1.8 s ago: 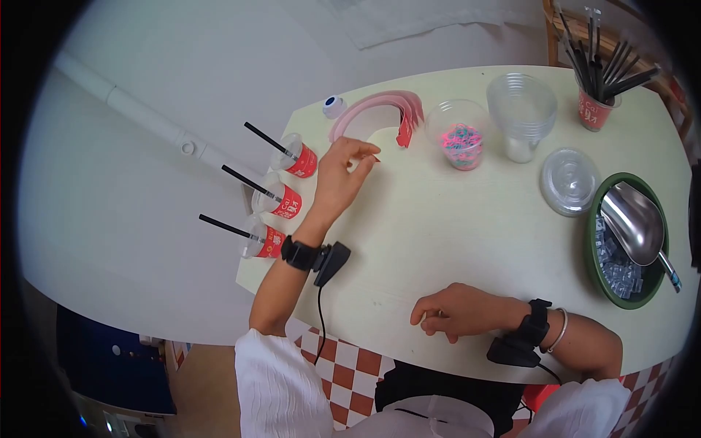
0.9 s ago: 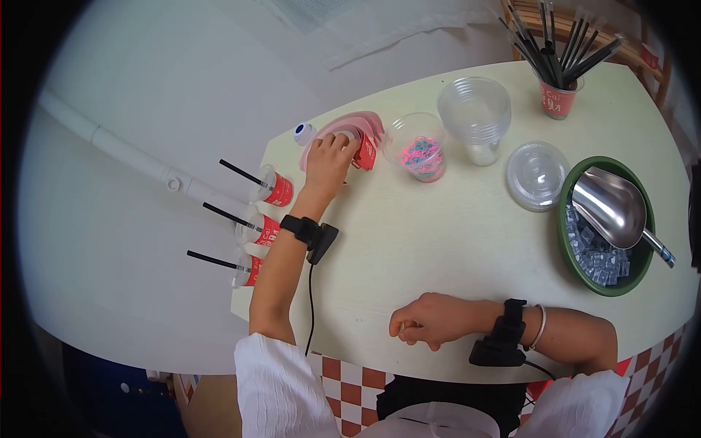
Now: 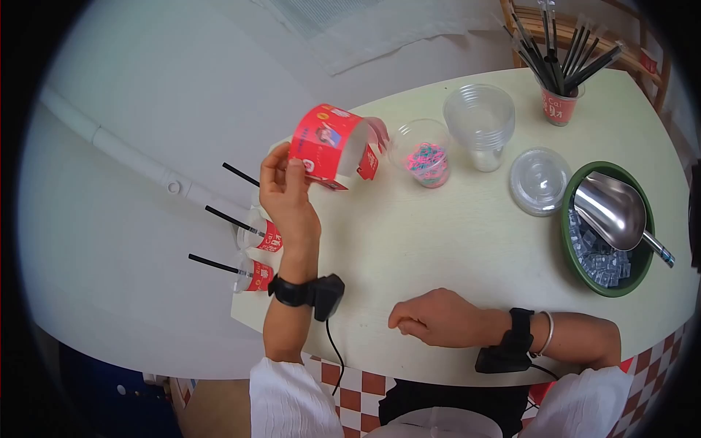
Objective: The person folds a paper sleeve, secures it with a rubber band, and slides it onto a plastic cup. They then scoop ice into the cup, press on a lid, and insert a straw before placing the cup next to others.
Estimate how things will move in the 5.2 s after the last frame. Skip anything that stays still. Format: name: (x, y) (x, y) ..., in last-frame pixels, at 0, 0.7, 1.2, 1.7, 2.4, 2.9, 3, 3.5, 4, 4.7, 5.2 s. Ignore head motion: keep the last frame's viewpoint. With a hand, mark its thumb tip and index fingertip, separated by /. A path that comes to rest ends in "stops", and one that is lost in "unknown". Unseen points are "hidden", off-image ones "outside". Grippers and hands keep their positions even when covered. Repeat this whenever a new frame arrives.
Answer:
red paper cup sleeve: (326, 145) (407, 225) (440, 249) (447, 280) (449, 285) (449, 288) (448, 289) (445, 291) (447, 291) (440, 283) (433, 258)
left hand: (294, 156)/(286, 144) (291, 212)/(292, 185) (405, 280)/(404, 220) (425, 314)/(436, 265) (424, 310)/(440, 265) (425, 316)/(437, 271) (425, 317)/(437, 274) (427, 322)/(434, 269) (434, 326)/(430, 263) (418, 294)/(418, 291) (412, 273)/(413, 261)
right hand: (407, 326)/(401, 325) (429, 263)/(435, 185) (462, 273)/(488, 205) (459, 311)/(460, 257) (464, 315)/(456, 269) (467, 315)/(452, 273) (465, 318)/(450, 275) (457, 329)/(456, 273) (462, 320)/(448, 274) (431, 228)/(405, 195) (420, 155)/(421, 153)

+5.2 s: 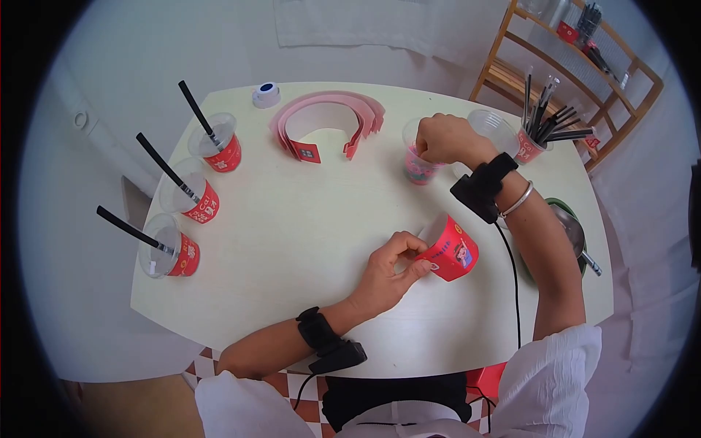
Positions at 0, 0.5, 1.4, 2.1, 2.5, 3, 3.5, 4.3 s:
red paper cup sleeve: (448, 250) (425, 227) (416, 223) (424, 227) (423, 235) (421, 232) (418, 236) (427, 223)
green rubber band: hidden (449, 213) (429, 248) (445, 233) (435, 235) (434, 235) (428, 220) (419, 243)
left hand: (429, 264)/(425, 252) (420, 254)/(425, 245) (411, 251)/(410, 247) (415, 244)/(418, 238) (411, 243)/(414, 234) (417, 252)/(415, 238) (428, 254)/(417, 245) (406, 217)/(397, 205)
right hand: (431, 152)/(429, 150) (452, 208)/(454, 211) (457, 273)/(425, 246) (440, 265)/(441, 204) (438, 272)/(434, 216) (438, 264)/(433, 223) (428, 266)/(427, 228) (430, 254)/(439, 196)

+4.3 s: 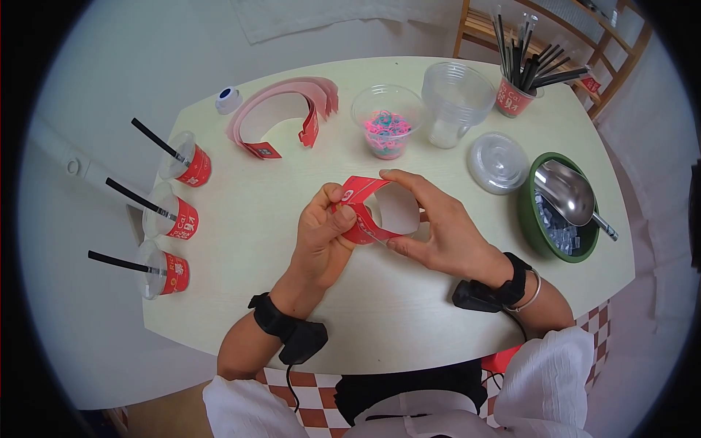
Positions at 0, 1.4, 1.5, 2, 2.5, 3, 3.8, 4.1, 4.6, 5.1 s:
red paper cup sleeve: (378, 209) (400, 234) (396, 232) (382, 226) (380, 235) (382, 231) (391, 206) (380, 213) (374, 228) (376, 225)
green rubber band: (372, 233) (392, 221) (386, 224) (370, 235) (366, 232) (369, 221) (376, 198) (387, 213) (382, 238) hidden
clear plastic cup: (457, 96) (457, 96) (457, 96) (457, 96) (457, 96) (457, 96) (457, 96) (457, 96) (454, 94) (458, 68)
left hand: (347, 207)/(340, 194) (378, 252)/(379, 231) (376, 247)/(376, 225) (367, 230)/(367, 210) (372, 239)/(364, 207) (374, 248)/(370, 203) (388, 252)/(364, 179) (375, 244)/(360, 180) (349, 230)/(382, 196) (351, 236)/(375, 191)
right hand: (390, 243)/(388, 175) (419, 194)/(428, 207) (421, 192)/(429, 202) (403, 260)/(379, 212) (394, 265)/(381, 208) (399, 259)/(388, 200) (401, 233)/(411, 173) (445, 174)/(451, 130) (470, 108)/(466, 102) (520, 97)/(515, 86)

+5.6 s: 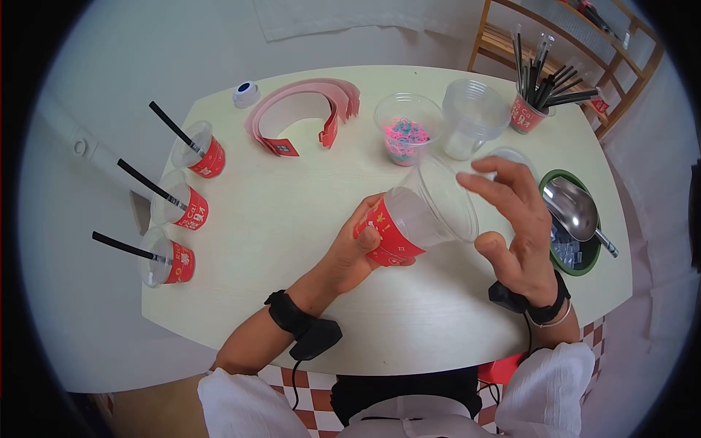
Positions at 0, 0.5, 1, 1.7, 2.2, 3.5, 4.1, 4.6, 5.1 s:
red paper cup sleeve: (388, 237) (397, 248) (385, 257) (417, 314) (443, 261) (428, 300) stops
clear plastic cup: (422, 211) (419, 243) (410, 254) (460, 301) (458, 292) (441, 269) stops
metal ice scoop: (572, 209) (572, 209) (572, 209) (572, 209) (572, 209) (572, 209) (569, 209) (613, 224) (610, 233)
left hand: (371, 227)/(397, 196) (394, 251)/(404, 212) (359, 207)/(404, 213) (426, 351)/(446, 269) (409, 251)/(443, 247) (407, 284)/(446, 238) stops
right hand: (466, 249)/(467, 179) (435, 284)/(424, 190) (415, 312)/(411, 214) (446, 335)/(449, 255) (422, 376)/(397, 364) outside (603, 235)/(602, 221) (653, 213)/(646, 211) (630, 201)/(634, 206)

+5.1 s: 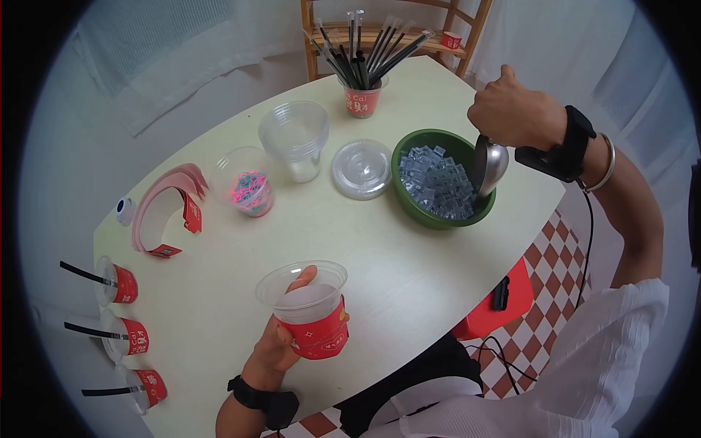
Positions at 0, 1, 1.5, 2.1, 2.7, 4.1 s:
red paper cup sleeve: (317, 331) (363, 304) (415, 228) (416, 227) (411, 225) (411, 225)
clear plastic cup: (308, 303) (359, 275) (411, 206) (413, 204) (408, 203) (407, 200)
metal ice scoop: (490, 164) (486, 171) (463, 167) (463, 169) (460, 172) (461, 180)
left hand: (280, 331)/(314, 269) (348, 308)/(363, 250) (412, 214)/(406, 194) (413, 210)/(406, 193) (406, 209)/(402, 191) (407, 208)/(405, 189)
right hand: (495, 123)/(503, 125) (517, 144)/(505, 140) (500, 147)/(488, 143) (504, 152)/(492, 148) (502, 160)/(490, 152) (503, 171)/(494, 159)

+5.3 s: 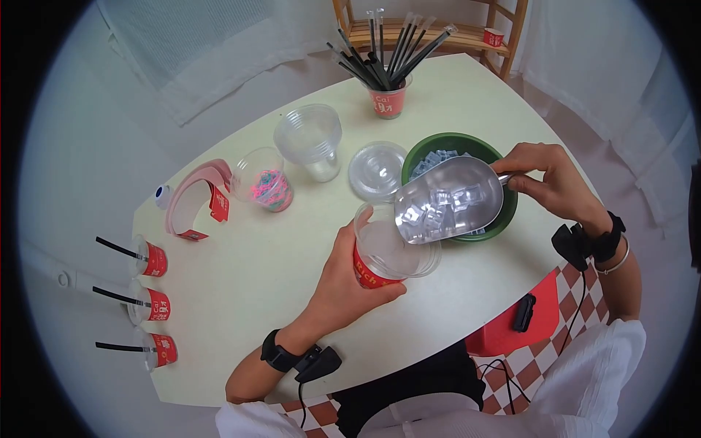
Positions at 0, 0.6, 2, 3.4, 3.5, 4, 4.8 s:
red paper cup sleeve: (375, 268) (365, 269) (306, 296) (302, 295) (303, 295) (294, 287) (287, 304)
clear plastic cup: (392, 246) (369, 264) (307, 290) (304, 288) stops
metal ice scoop: (451, 199) (462, 152) hidden hidden hidden hidden (352, 218)
scoopful of ice cubes: (438, 211) (362, 272) (302, 307) (298, 306) (298, 305) (288, 295) hidden
clear plastic lid: (379, 171) (379, 171) (379, 171) (372, 170) (370, 168) (351, 214) (331, 270)
left hand: (403, 290)/(369, 214) (383, 310)/(358, 230) (322, 339)/(300, 261) (317, 338)/(299, 260) (317, 337)/(299, 259) (319, 323)/(275, 258) (322, 318)/(278, 258)
right hand: (512, 188)/(494, 171) (534, 151)/(519, 139) (387, 191)/(386, 182) (383, 185)/(384, 182) (382, 181)/(383, 176) (348, 223)/(344, 219) (317, 256)/(333, 243)

